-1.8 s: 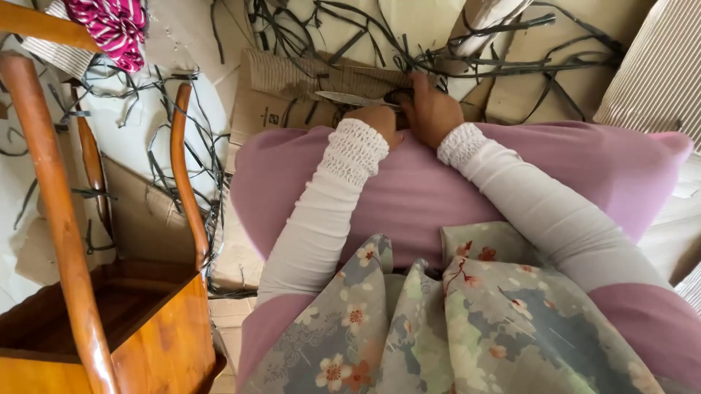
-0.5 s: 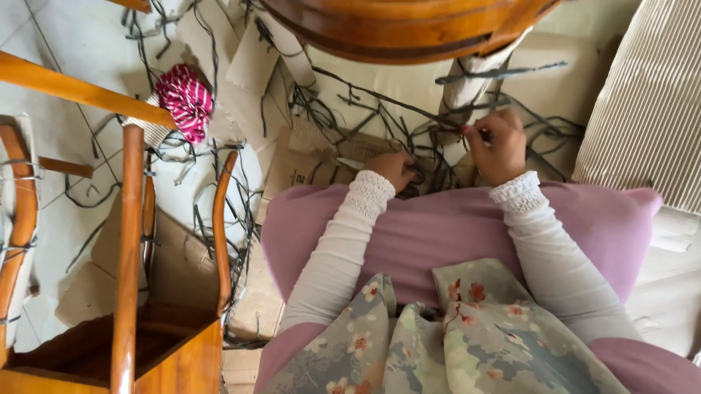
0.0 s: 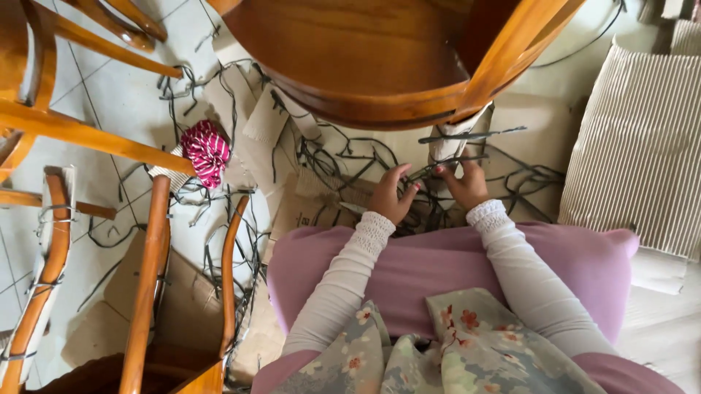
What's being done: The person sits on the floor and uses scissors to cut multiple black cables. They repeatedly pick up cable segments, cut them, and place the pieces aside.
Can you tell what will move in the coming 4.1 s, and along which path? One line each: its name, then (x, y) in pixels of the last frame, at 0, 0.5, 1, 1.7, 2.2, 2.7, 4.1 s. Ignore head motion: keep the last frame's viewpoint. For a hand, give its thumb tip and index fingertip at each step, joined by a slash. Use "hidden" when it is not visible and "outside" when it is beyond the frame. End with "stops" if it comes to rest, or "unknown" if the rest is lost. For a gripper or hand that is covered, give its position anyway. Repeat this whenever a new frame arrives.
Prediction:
black-handled scissors: (355, 209) (355, 209) (355, 209) hidden hidden hidden (386, 221)
round-seat wooden chair: (378, 49) (377, 48) (349, 50) (326, 58) (327, 64) (338, 99) (297, 182)
black tie cord: (433, 167) (448, 159) (397, 170) (318, 186) hidden hidden hidden
left hand: (415, 185)/(408, 164) (441, 160)/(431, 142) (383, 166)/(376, 150) (296, 174)/(300, 167) (308, 178)/(266, 173) (284, 190)/(247, 201) (421, 255)/(415, 260)
right hand: (437, 167)/(448, 153) (439, 162)/(441, 153) (386, 172)/(395, 150) (318, 199)/(328, 177) (321, 203)/(311, 197) (324, 224)/(318, 219) (405, 230)/(405, 210)

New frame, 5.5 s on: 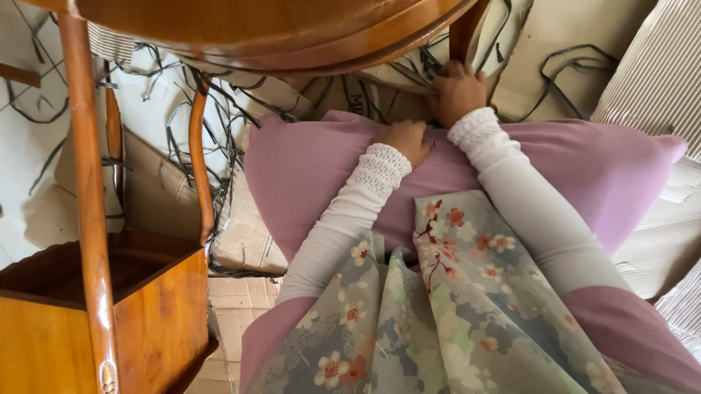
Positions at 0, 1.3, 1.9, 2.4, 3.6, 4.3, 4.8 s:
corrugated cardboard strip: (400, 77) (493, 84) (539, 48) (469, 41) (464, 33) stops
left hand: (432, 142)/(419, 139) (454, 91)/(448, 95) (448, 112)/(475, 88) (440, 118)/(445, 112) (452, 88)/(452, 82) (453, 91)/(459, 89) (496, 116)/(499, 75)
right hand: (431, 95)/(435, 92) (496, 116)/(512, 55) (552, 46)/(555, 43) (487, 56)/(484, 57) (530, 49)/(516, 43) (504, 33)/(516, 40) (481, 116)/(484, 109)

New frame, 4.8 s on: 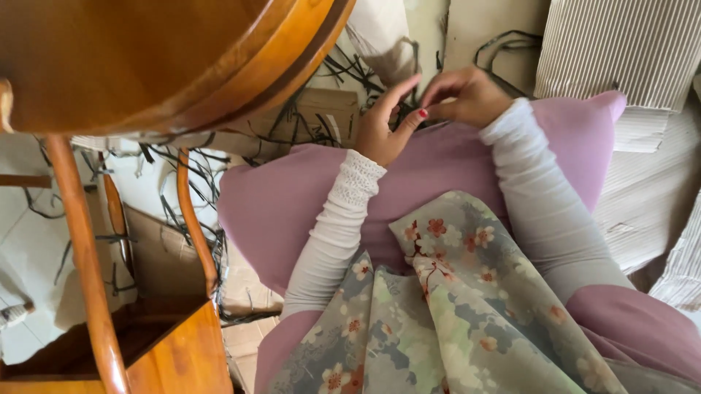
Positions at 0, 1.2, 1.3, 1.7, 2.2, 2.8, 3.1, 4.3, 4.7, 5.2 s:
black-handled scissors: hidden hidden hidden (432, 122) (421, 93) (458, 78) (435, 88) (395, 128) stops
long black cord bundle: (414, 77) (358, 88) (366, 101) (353, 121) (371, 115) (427, 104) (431, 103) (420, 138) (491, 114) (505, 95)
left hand: (424, 112)/(418, 76) (364, 113)/(373, 120) (370, 120)/(379, 135) (332, 134)/(316, 141) (357, 139)/(337, 135) (372, 147)/(355, 113) (440, 148)/(438, 130) (387, 184)/(399, 183) (341, 158)/(334, 136) (396, 145)/(400, 151)
right hand: (421, 115)/(421, 108) (413, 126)/(417, 129) (423, 116)/(423, 116) (447, 147)/(457, 119) (440, 120)/(449, 99) (467, 119)/(468, 91) (444, 122)/(448, 96) (436, 121)/(438, 118) (515, 112)/(520, 108) (684, 57)/(669, 71)

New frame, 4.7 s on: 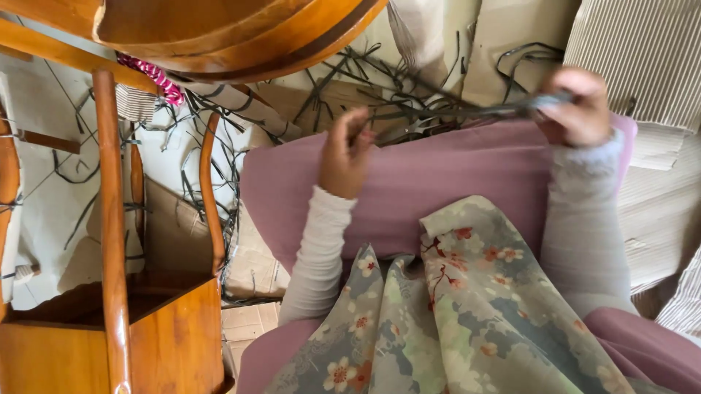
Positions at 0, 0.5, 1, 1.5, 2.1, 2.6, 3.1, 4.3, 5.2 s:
long black cord bundle: (515, 107) (531, 93) (477, 133) (455, 132) (481, 119) (506, 118) (522, 89) (515, 95) (569, 84)
left hand: (371, 132)/(366, 113) (421, 131)/(424, 137) (440, 141)/(431, 145) (439, 143)/(437, 144) (441, 131)/(438, 139) (439, 129)/(437, 140) (439, 134)/(436, 142) (447, 128)/(441, 140) (601, 96)/(596, 39)
right hand: (538, 105)/(544, 103) outside/(688, 74) (480, 144)/(482, 149) (451, 149)/(446, 140) (466, 134)/(471, 114) (520, 103)/(481, 114) (511, 79)/(510, 71) (510, 83)/(503, 81) (575, 66)/(593, 37)

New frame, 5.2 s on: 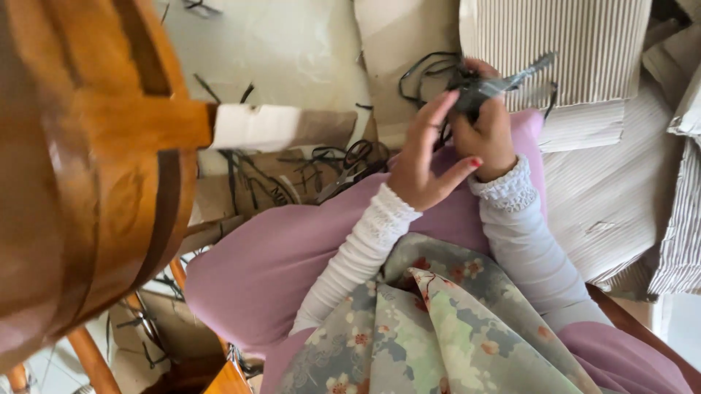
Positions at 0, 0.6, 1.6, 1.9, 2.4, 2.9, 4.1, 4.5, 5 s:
long black cord bundle: (476, 90) (505, 61) (481, 75) stops
short black cord: hidden hidden hidden hidden hidden (263, 188) (341, 180) (329, 200) (312, 192)
left hand: (474, 159)/(450, 96) (487, 91)/(483, 58) (340, 232)/(336, 216) (350, 238)/(340, 236) (322, 232)/(305, 223) (272, 214)/(252, 195) (264, 222)/(210, 209) (339, 214)/(301, 181) (290, 204)/(289, 203)
right hand: (455, 102)/(460, 71) (463, 117)/(514, 73) (363, 201)/(368, 191) (316, 188)/(314, 181) (270, 184)/(281, 176) (281, 191)/(280, 198) (319, 134)/(311, 155) (301, 153)/(289, 167) (325, 134)/(322, 139)

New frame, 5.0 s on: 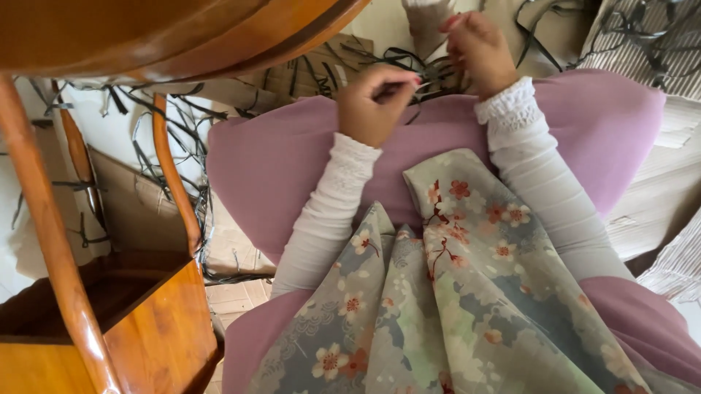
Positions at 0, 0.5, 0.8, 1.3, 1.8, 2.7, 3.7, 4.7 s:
black-handled scissors: (429, 85) (421, 78) (443, 54) (473, 65) (468, 77) (429, 78) (440, 60) (548, 21)
short black cord: (422, 85) (411, 67) (391, 54) (346, 44) (343, 40) (375, 56) (407, 73) (397, 67)
left hand: (415, 81)/(415, 79) (404, 74)/(400, 70) (379, 69)/(377, 56) (323, 62)/(319, 47) (336, 58)/(330, 52) (365, 61)/(347, 55) (413, 94)/(419, 61) (376, 74)/(382, 61)
right hand: (456, 25)/(443, 33) (436, 75)/(434, 58) (470, 76)/(472, 43) (484, 91)/(501, 57) (478, 122)/(473, 91) (428, 100)/(430, 98) (419, 101)/(422, 79) (517, 11)/(527, 6)

